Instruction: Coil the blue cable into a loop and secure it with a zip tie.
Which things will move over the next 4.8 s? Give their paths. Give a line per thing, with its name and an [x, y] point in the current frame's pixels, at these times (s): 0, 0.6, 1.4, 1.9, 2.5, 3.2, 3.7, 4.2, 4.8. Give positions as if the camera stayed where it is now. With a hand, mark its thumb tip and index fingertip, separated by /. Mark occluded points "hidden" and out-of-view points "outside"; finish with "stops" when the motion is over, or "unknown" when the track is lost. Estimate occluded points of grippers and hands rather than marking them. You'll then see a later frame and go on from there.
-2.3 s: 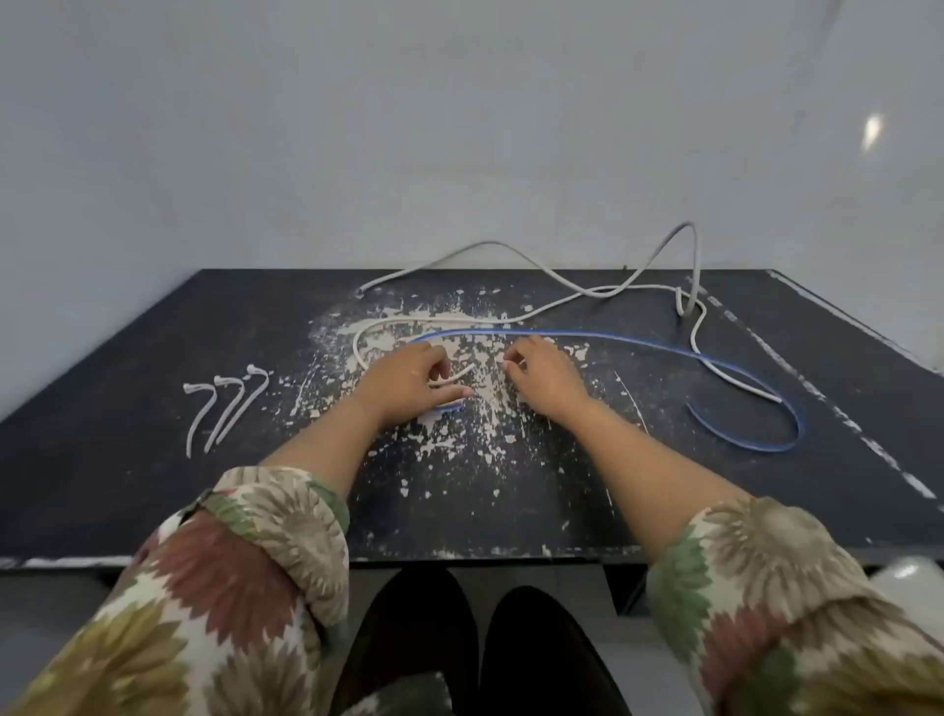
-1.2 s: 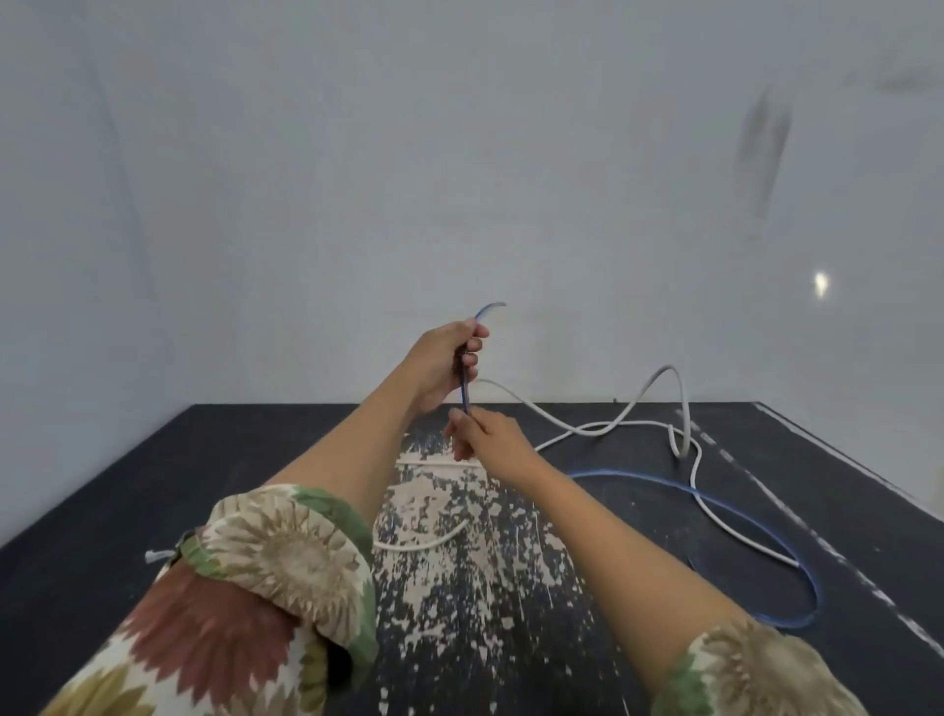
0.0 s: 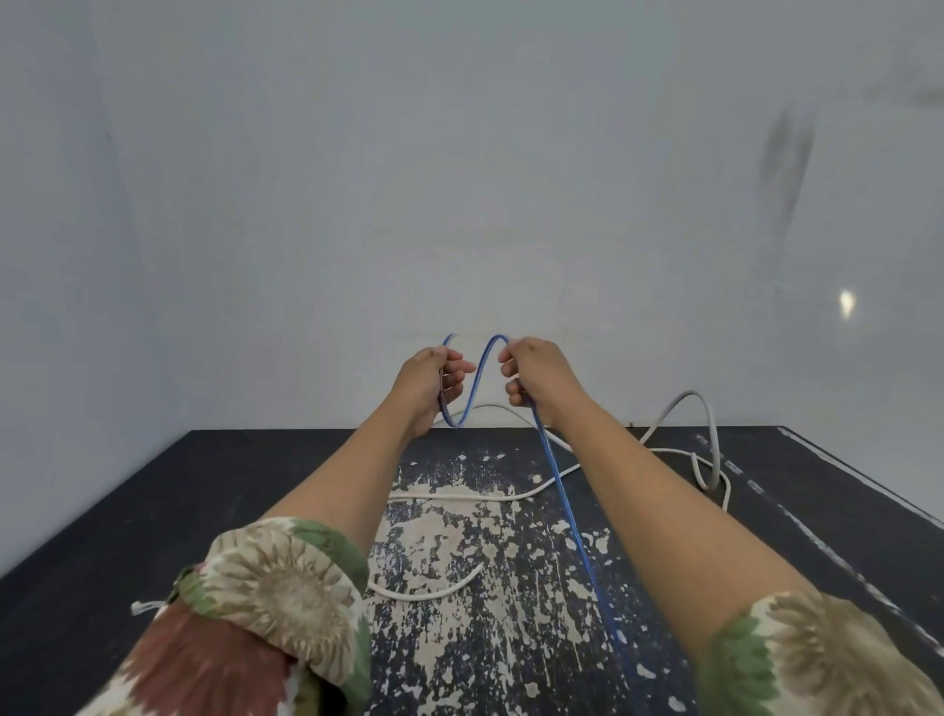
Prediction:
blue cable: [543, 435] [472, 419] [469, 378] [481, 409] [507, 467] [492, 409] [487, 382] [506, 392] [510, 426]
left hand: [441, 352]/[460, 360] [441, 325]/[455, 329] [424, 273]/[426, 284] [459, 358]/[465, 370] [485, 390]/[496, 390] [473, 344]/[487, 354] [456, 333]/[463, 344] [477, 344]/[486, 356] [494, 393]/[506, 403]
right hand: [515, 354]/[502, 362] [463, 423]/[466, 436] [559, 410]/[550, 423] [557, 397]/[555, 409] [502, 402]/[508, 389] [503, 448]/[496, 468] [527, 468]/[531, 477] [570, 419]/[572, 419] [544, 389]/[538, 378]

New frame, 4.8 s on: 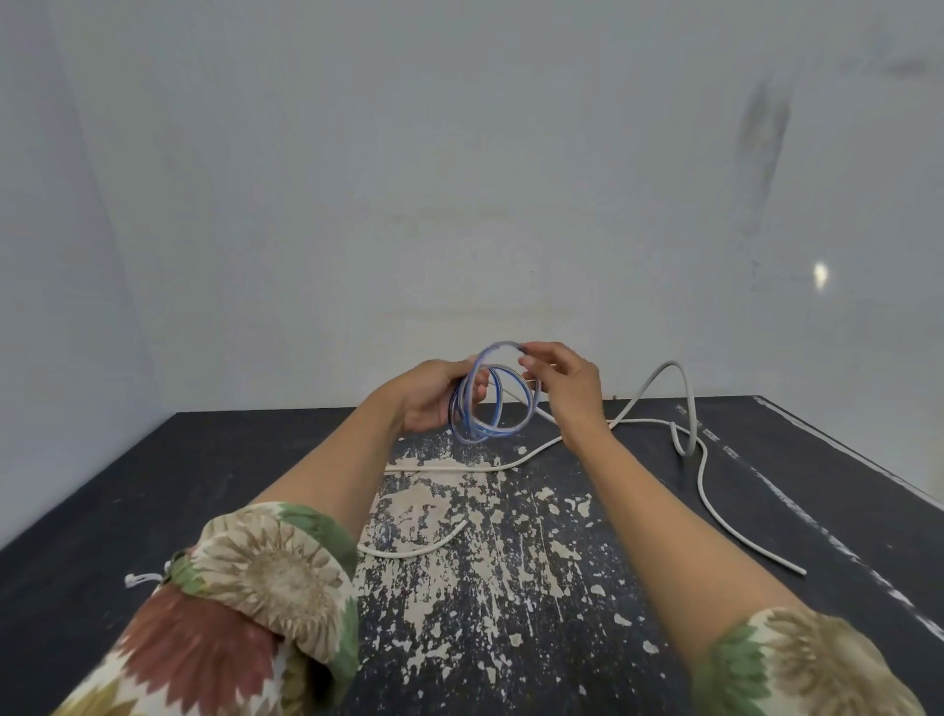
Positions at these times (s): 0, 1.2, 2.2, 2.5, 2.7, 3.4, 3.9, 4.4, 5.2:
blue cable: [493, 396] [477, 399] [484, 404] [479, 408] [468, 428] [482, 418] [383, 442] [197, 481] [240, 468]
white zip tie: [174, 608] [174, 608] [174, 608] [174, 608] [174, 608] [174, 608] [174, 608] [174, 608] [282, 467]
left hand: [477, 365]/[488, 373] [469, 347]/[470, 377] [469, 356]/[478, 386] [462, 357]/[477, 388] [470, 371]/[469, 408] [467, 372]/[488, 397] [376, 390]/[375, 421] [181, 431]/[186, 461] [222, 420]/[227, 448]
right hand: [526, 359]/[520, 349] [510, 366]/[496, 385] [515, 357]/[509, 379] [508, 370]/[496, 395] [508, 368]/[502, 390] [514, 368]/[500, 398] [427, 396]/[415, 424] [214, 584]/[208, 576] [307, 439]/[306, 434]

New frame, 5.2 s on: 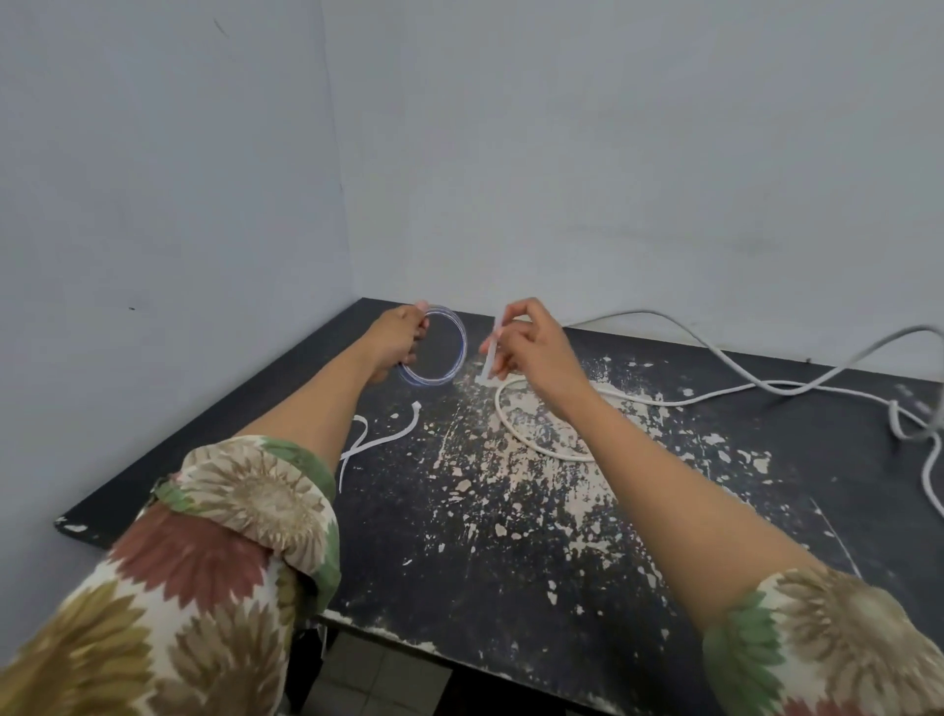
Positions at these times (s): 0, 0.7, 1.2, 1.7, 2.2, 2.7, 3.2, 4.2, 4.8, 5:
blue cable: [432, 347] [585, 354] [599, 366] [614, 385] [620, 391] [623, 392] [632, 396] [650, 396] [667, 399] [656, 392]
white zip tie: [493, 345] [621, 341] [629, 317] [646, 330] [656, 340] [661, 341] [670, 344] [683, 337] [694, 341] [686, 332]
left hand: [422, 302]/[425, 327] [577, 288]/[587, 330] [599, 313]/[614, 324] [619, 324]/[619, 322] [627, 331]/[629, 328] [635, 332]/[635, 328] [650, 334]/[660, 334] [645, 332]/[647, 369] [675, 328]/[663, 373] [659, 322]/[654, 368]
right hand: [500, 330]/[501, 325] [609, 334]/[613, 341] [622, 324]/[626, 338] [648, 336]/[649, 339] [649, 342]/[645, 348] [652, 340]/[648, 345] [659, 321]/[651, 321] [664, 318]/[670, 323] [696, 317]/[687, 337] [674, 312]/[667, 330]

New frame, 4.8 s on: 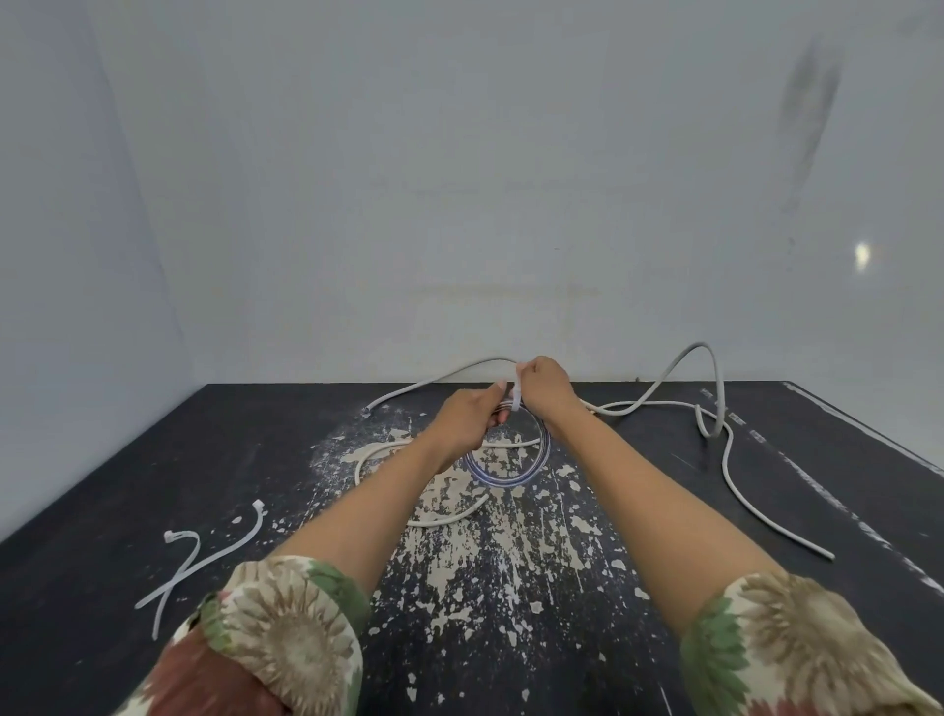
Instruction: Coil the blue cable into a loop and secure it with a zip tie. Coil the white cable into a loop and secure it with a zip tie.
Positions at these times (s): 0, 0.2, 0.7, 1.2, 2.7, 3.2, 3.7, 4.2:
blue cable: [507, 446] [498, 440] [504, 433] [508, 437] [306, 409] [257, 419] [273, 410] [256, 420]
white zip tie: [516, 390] [504, 384] [513, 366] [519, 384] [308, 382] [263, 393] [269, 385] [267, 399]
left hand: [504, 377]/[499, 421] [490, 374]/[492, 418] [491, 367]/[494, 413] [510, 383]/[500, 418] [276, 399]/[278, 397] [229, 420]/[224, 421] [261, 389]/[259, 393] [446, 395]/[459, 408]
right hand: [524, 363]/[519, 383] [502, 362]/[499, 380] [512, 363]/[519, 368] [520, 362]/[521, 376] [339, 410]/[341, 408] [286, 414]/[294, 418] [347, 384]/[350, 399] [538, 374]/[550, 369]

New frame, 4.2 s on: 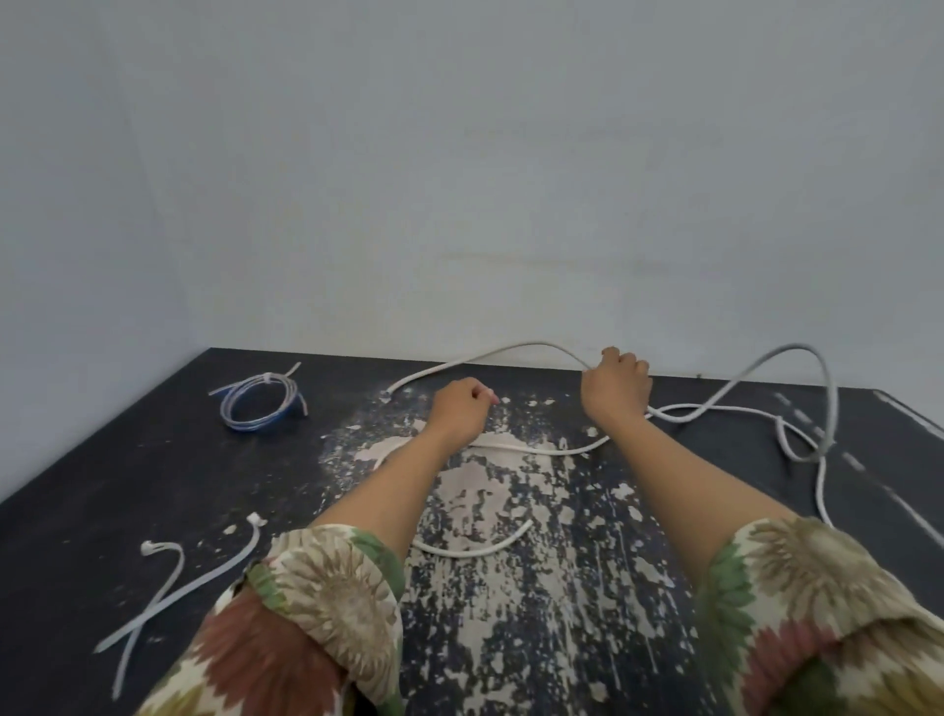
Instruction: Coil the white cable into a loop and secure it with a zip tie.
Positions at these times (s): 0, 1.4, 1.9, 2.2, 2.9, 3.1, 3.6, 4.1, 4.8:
thick white cable: [679, 418] [620, 403] [666, 364] [633, 367] [666, 406] [552, 411] [518, 329] [548, 374] [540, 389]
left hand: [482, 388]/[496, 404] [487, 188]/[507, 215] [501, 258]/[529, 277] [519, 278]/[537, 298] [536, 290]/[562, 312] [519, 261]/[538, 284] [398, 182]/[428, 196] [502, 266]/[516, 296] [516, 307]/[549, 328]
right hand: [592, 368]/[606, 362] [648, 395]/[706, 417] [674, 303]/[650, 304] [644, 247]/[640, 273] [536, 417]/[555, 414] [550, 426]/[575, 413] [716, 374]/[763, 404] [715, 333]/[703, 319] [544, 327]/[550, 335]

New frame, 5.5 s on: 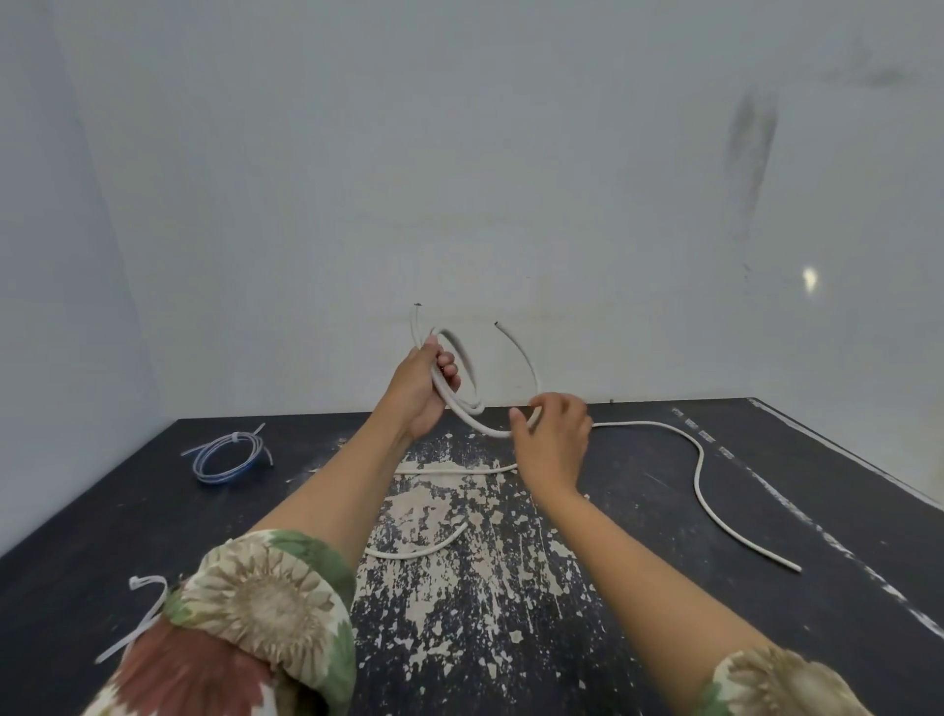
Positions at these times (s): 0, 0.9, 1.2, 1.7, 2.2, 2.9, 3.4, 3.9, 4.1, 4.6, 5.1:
thick white cable: [472, 396] [488, 400] [486, 406] [487, 426] [488, 439] [474, 475] [461, 477] [457, 444] [463, 441] [467, 435] [487, 415]
left hand: [436, 341]/[441, 351] [453, 356]/[461, 377] [448, 371]/[467, 377] [458, 360]/[464, 395] [472, 379]/[468, 403] [478, 399]/[482, 431] [438, 406]/[444, 425] [417, 385]/[420, 404] [423, 380]/[426, 398] [417, 379]/[426, 425] [428, 393]/[448, 392]
right hand: [516, 409]/[531, 408] [541, 353]/[519, 343] [530, 354]/[506, 346] [518, 368]/[498, 367] [511, 382]/[494, 387] [487, 424]/[484, 421] [453, 429]/[463, 426] [466, 397]/[468, 409] [513, 380]/[476, 411] [513, 376]/[486, 415] [553, 375]/[526, 406]

